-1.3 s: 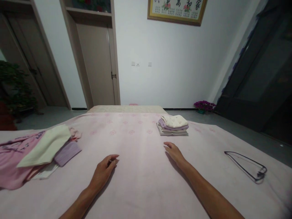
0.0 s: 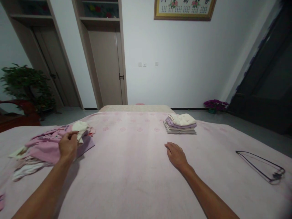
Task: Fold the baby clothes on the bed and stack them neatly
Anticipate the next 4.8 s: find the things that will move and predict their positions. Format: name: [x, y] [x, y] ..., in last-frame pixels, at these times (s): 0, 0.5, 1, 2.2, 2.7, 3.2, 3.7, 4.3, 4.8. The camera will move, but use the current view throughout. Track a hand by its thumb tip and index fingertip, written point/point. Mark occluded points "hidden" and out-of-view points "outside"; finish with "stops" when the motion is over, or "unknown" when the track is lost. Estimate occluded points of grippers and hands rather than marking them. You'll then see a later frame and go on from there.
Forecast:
pink baby shirt with cream sleeves and brown collar: [52, 145] [69, 158] [84, 159] [136, 165] [147, 166] [150, 163] [143, 159] [145, 164] [161, 164]
left hand: [79, 134]/[80, 132] [135, 170]/[139, 166] [83, 152]/[81, 152] [126, 162]/[127, 156] [137, 163]/[138, 170] [139, 160]/[140, 164] [150, 174]/[149, 162] [135, 147]/[137, 147] [152, 158]/[156, 151]
right hand: [169, 150]/[165, 146] [169, 149]/[166, 146] [169, 150]/[165, 145] [156, 162]/[155, 163] [163, 150]/[162, 151] [162, 150]/[158, 143] [155, 151]/[151, 145] [155, 149]/[152, 149] [163, 136]/[155, 135]

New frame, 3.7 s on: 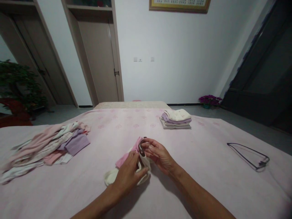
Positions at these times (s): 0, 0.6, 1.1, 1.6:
pink baby shirt with cream sleeves and brown collar: [136, 155] [137, 160] [150, 160] [147, 153]
left hand: [146, 169]/[145, 157] [130, 143]/[132, 143] [147, 153]/[151, 146] [122, 124]/[120, 125]
right hand: [150, 146]/[146, 140] [151, 144]/[147, 145] [157, 131]/[150, 131] [168, 123]/[167, 126]

